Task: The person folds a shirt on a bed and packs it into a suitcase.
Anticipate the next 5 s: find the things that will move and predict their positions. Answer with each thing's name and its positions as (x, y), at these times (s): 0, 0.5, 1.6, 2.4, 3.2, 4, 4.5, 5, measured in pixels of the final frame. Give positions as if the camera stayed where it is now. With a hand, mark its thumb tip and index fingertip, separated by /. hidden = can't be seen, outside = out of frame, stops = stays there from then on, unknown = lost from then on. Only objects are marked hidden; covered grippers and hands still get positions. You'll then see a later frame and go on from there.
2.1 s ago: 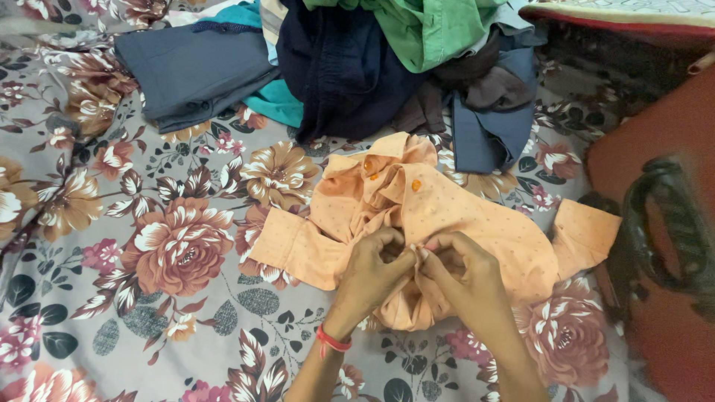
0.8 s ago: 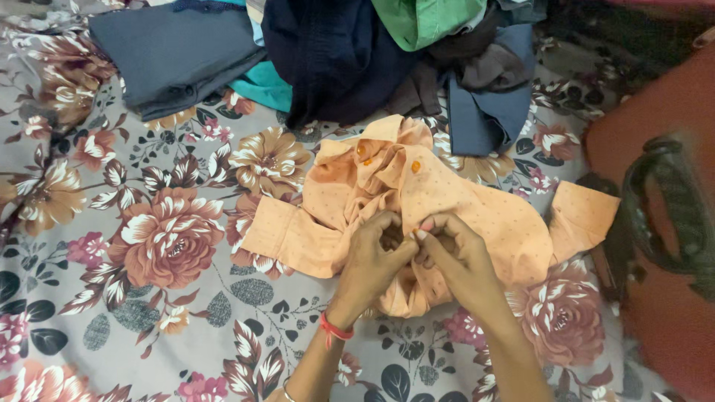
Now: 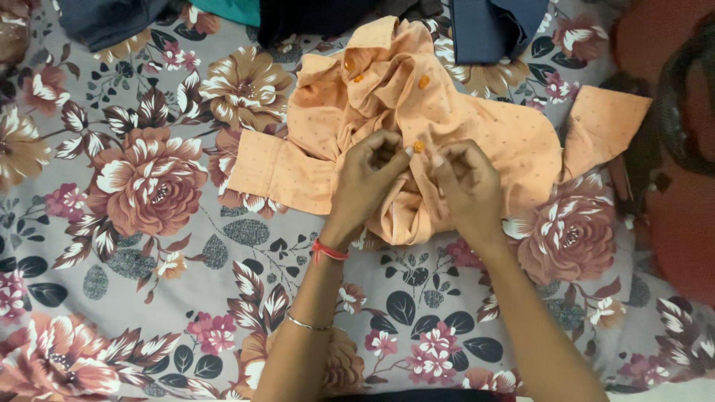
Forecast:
peach dotted shirt: (422, 134) (443, 115) (421, 143) (429, 141) stops
left hand: (409, 154)/(408, 153) (401, 139)/(392, 126) (359, 160)/(349, 136) (416, 189)/(407, 162) (402, 184)/(400, 159) (419, 177)/(409, 175) stops
right hand: (431, 162)/(433, 161) (505, 172)/(508, 162) (470, 165)/(476, 159) (441, 176)/(445, 170) (433, 185)/(428, 177) (433, 184)/(430, 180) (432, 187)/(433, 183) (436, 183)/(433, 181)

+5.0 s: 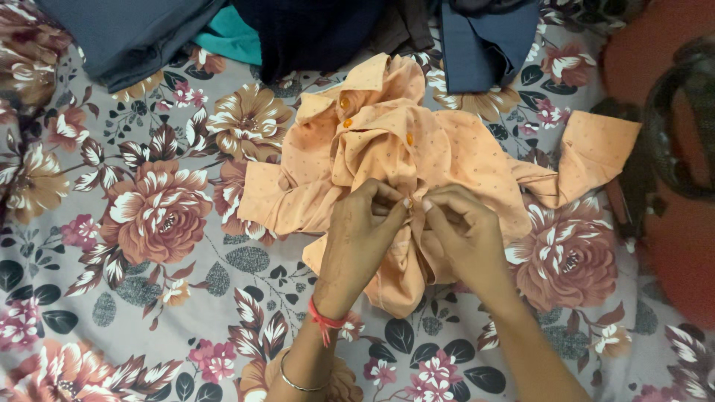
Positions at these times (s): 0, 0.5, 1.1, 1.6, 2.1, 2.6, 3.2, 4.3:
peach dotted shirt: (416, 173) (412, 174) (402, 178) (401, 177) (404, 178) (404, 178) (409, 177) (405, 181)
left hand: (407, 203)/(398, 201) (407, 201)/(404, 199) (402, 194)/(395, 205) (402, 192)/(393, 200) (404, 202)/(396, 201) (411, 205)/(399, 197) (413, 206)/(396, 202) (366, 176)/(378, 162)
right hand: (425, 209)/(422, 207) (418, 212)/(421, 205) (412, 211)/(418, 204) (410, 215)/(415, 206) (421, 207)/(422, 196) (418, 212)/(424, 203) (437, 203)/(429, 204) (434, 219)/(435, 181)

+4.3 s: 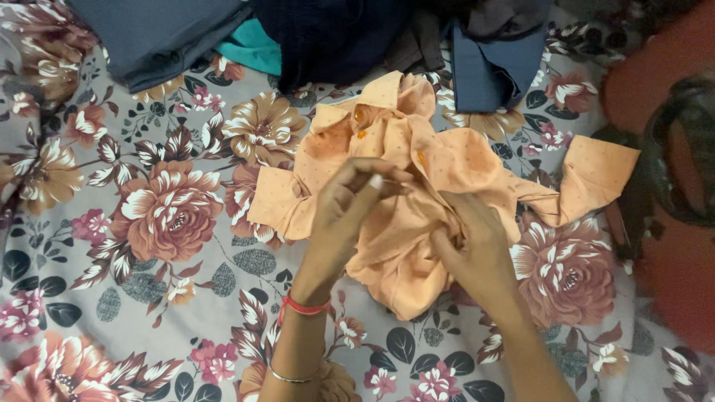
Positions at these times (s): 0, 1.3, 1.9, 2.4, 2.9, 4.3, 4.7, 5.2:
peach dotted shirt: (416, 190) (421, 193) (408, 248) (411, 113) (397, 108) (380, 131) (367, 124) (386, 133)
left hand: (380, 183)/(392, 171) (317, 159)/(278, 138) (299, 227)/(316, 182) (341, 166)/(315, 142) (202, 151)/(203, 119) (247, 159)/(221, 136) (184, 173)/(163, 143) (163, 161)/(171, 150)
right hand: (441, 228)/(444, 192) (541, 184)/(572, 154) (521, 261)/(505, 212) (509, 183)/(532, 143) (433, 243)/(419, 225) (449, 202)/(461, 164) (495, 187)/(509, 160) (611, 172)/(608, 163)

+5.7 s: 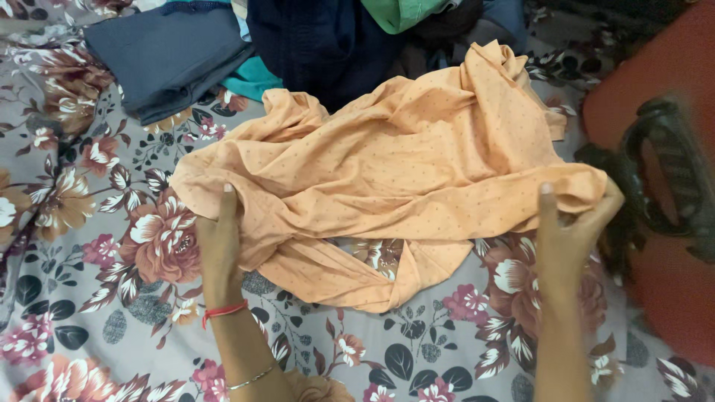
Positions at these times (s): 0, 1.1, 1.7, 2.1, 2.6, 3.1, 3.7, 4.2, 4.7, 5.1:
peach dotted shirt: (385, 173) (394, 173) (385, 182) (380, 183) (389, 184) (386, 179) (394, 189) (393, 183) (385, 161) (384, 167)
left hand: (228, 190)/(231, 179) (256, 226)/(270, 211) (317, 231)/(305, 225) (309, 231)/(295, 220) (332, 263)/(316, 239) (301, 236)/(291, 221) (220, 186)/(208, 177) (295, 139)/(280, 136) (244, 47)/(225, 21) (260, 217)/(258, 214)
right hand: (548, 187)/(591, 176) (636, 220)/(648, 220) (515, 219)/(526, 197) (579, 200)/(585, 197) (627, 194)/(628, 190) (530, 228)/(548, 195) (595, 198)/(591, 184) (543, 195)/(532, 188) (535, 193)/(528, 184) (516, 198)/(511, 189)

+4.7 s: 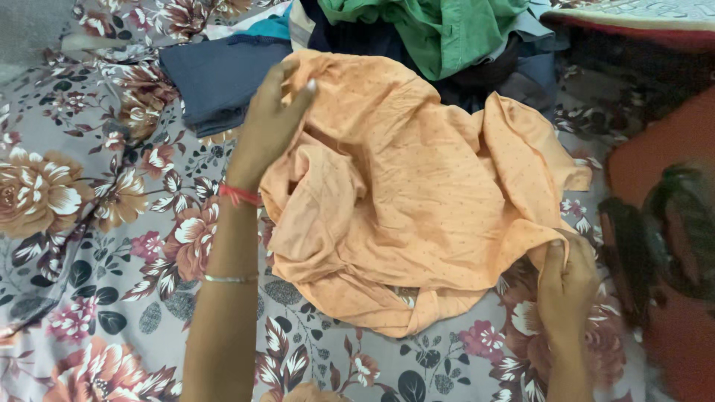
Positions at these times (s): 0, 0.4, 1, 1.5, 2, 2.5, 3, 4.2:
peach dotted shirt: (419, 195) (416, 201) (386, 196) (375, 194) (386, 187) (369, 186) (374, 194) (384, 223)
left hand: (309, 86)/(294, 63) (297, 234)/(293, 231) (168, 238)/(149, 239) (171, 251)/(178, 254) (242, 289)/(250, 260) (35, 350)/(55, 342) (216, 243)/(177, 239) (251, 304)/(255, 288)
right hand: (559, 241)/(552, 232) (540, 243)/(536, 235) (533, 244)/(530, 241) (530, 240)/(527, 241) (497, 242)/(497, 243) (504, 241)/(503, 249) (542, 253)/(537, 252) (548, 375)/(539, 355)

